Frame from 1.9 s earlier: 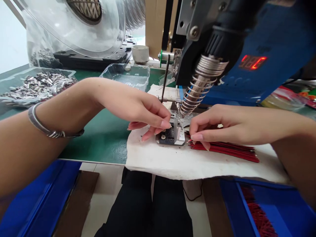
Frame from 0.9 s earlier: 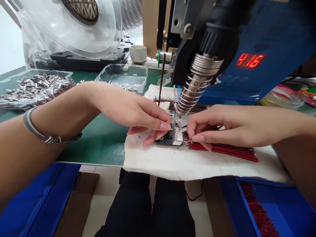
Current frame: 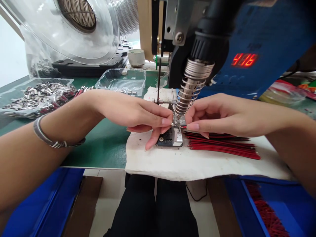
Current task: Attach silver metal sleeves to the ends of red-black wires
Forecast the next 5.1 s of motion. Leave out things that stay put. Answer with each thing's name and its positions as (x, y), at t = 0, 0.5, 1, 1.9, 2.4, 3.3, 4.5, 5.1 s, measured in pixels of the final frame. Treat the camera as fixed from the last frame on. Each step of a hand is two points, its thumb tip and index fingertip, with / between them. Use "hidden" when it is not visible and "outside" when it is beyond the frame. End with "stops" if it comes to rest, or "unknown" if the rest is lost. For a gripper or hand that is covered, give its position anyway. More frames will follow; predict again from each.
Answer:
left hand: (175, 129)/(157, 131) (175, 130)/(153, 133) (174, 122)/(166, 134) (173, 126)/(152, 144) (173, 126)/(153, 137) (175, 129)/(155, 139) (173, 125)/(158, 144) (175, 124)/(158, 141)
right hand: (188, 136)/(193, 134) (186, 134)/(190, 133) (185, 134)/(190, 134) (184, 129)/(188, 133) (182, 130)/(189, 135) (182, 135)/(199, 140) (184, 134)/(191, 137) (183, 131)/(185, 131)

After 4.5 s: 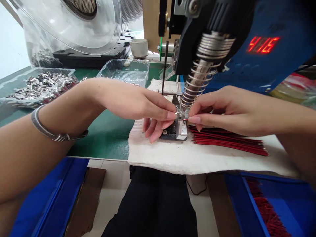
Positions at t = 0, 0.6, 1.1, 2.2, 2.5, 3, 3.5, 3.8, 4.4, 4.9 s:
left hand: (177, 117)/(161, 137) (180, 116)/(161, 133) (179, 116)/(159, 125) (179, 114)/(159, 127) (178, 114)/(158, 127) (176, 116)/(158, 128) (179, 117)/(161, 126) (178, 116)/(158, 134) (178, 116)/(161, 126) (178, 116)/(159, 134)
right hand: (189, 126)/(195, 130) (188, 123)/(190, 124) (187, 124)/(189, 127) (188, 124)/(193, 130) (188, 123)/(193, 130) (189, 123)/(194, 130) (188, 126)/(193, 129) (189, 125)/(195, 130) stops

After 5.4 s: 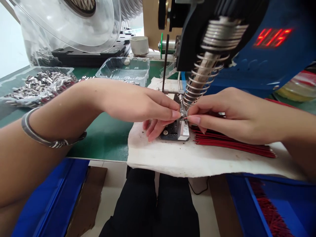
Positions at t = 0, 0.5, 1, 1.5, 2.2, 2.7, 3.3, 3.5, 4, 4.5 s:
left hand: (181, 116)/(158, 129) (182, 118)/(160, 129) (187, 121)/(160, 136) (180, 119)/(159, 132) (178, 118)/(159, 130) (181, 117)/(158, 131) (180, 121)/(159, 132) (180, 115)/(160, 130) (179, 123)/(159, 128) (179, 120)/(159, 126)
right hand: (188, 122)/(195, 129) (186, 127)/(204, 133) (185, 127)/(205, 133) (186, 127)/(206, 133) (187, 124)/(206, 133) (186, 127)/(206, 132) (186, 125)/(205, 132) (189, 122)/(207, 130) (191, 126)/(199, 130) (190, 123)/(196, 125)

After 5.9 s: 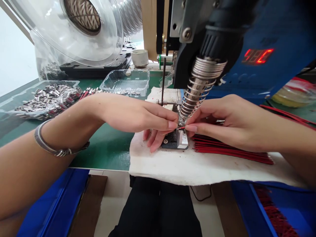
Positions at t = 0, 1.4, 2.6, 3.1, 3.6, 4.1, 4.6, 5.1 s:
left hand: (177, 127)/(160, 138) (177, 128)/(159, 136) (177, 129)/(162, 140) (177, 129)/(161, 145) (176, 127)/(159, 138) (179, 129)/(159, 139) (177, 130)/(161, 136) (175, 138)/(161, 149)
right hand: (185, 129)/(186, 133) (187, 127)/(191, 132) (189, 128)/(191, 133) (190, 125)/(192, 133) (188, 126)/(190, 133) (187, 127)/(191, 132) (184, 129)/(188, 134) (188, 127)/(192, 133)

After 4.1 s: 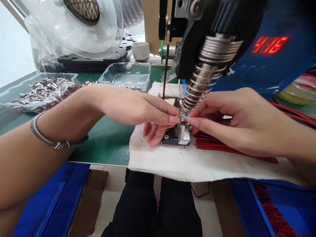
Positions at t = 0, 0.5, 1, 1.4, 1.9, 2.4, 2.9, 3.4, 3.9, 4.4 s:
silver metal sleeve: (180, 120) (180, 121) (177, 122) (178, 118) (178, 121) (179, 137) (181, 144) stops
red-black wire: (186, 121) (185, 123) (186, 123) (186, 119) (186, 123) (189, 137) (191, 142) stops
left hand: (181, 124)/(159, 134) (179, 125)/(161, 131) (176, 133)/(161, 144) (180, 126)/(163, 138) (181, 130)/(160, 140) (177, 127)/(161, 140) (181, 130)/(158, 140) (186, 129)/(159, 140) (186, 132)/(158, 140) (185, 133)/(159, 142)
right hand: (189, 122)/(193, 127) (186, 124)/(190, 129) (190, 122)/(194, 129) (190, 123)/(192, 129) (191, 123)/(192, 129) (197, 135)/(199, 141) (200, 136)/(208, 149) (202, 136)/(204, 147) stops

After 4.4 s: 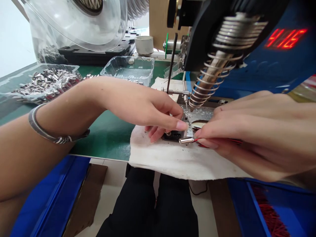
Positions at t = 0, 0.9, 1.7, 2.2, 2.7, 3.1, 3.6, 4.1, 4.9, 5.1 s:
silver metal sleeve: (186, 140) (173, 155) (173, 155) (174, 163) (205, 138) (193, 135) (191, 141) (189, 142) stops
red-black wire: (196, 140) (196, 154) (196, 154) (202, 160) (227, 155) (213, 151) (212, 154) (209, 155) stops
left hand: (189, 129)/(161, 137) (187, 132)/(160, 136) (175, 141)/(160, 139) (176, 139)/(162, 138) (178, 137)/(161, 138) (179, 137)/(162, 138) stops
right hand: (207, 135)/(208, 145) (203, 136)/(207, 149) (202, 150)/(221, 158) (210, 159)/(224, 167) (229, 156)/(244, 165) (216, 149)/(233, 159) (218, 158)/(227, 164) (223, 170)/(235, 174) (218, 157)/(228, 169) (218, 158)/(231, 170)

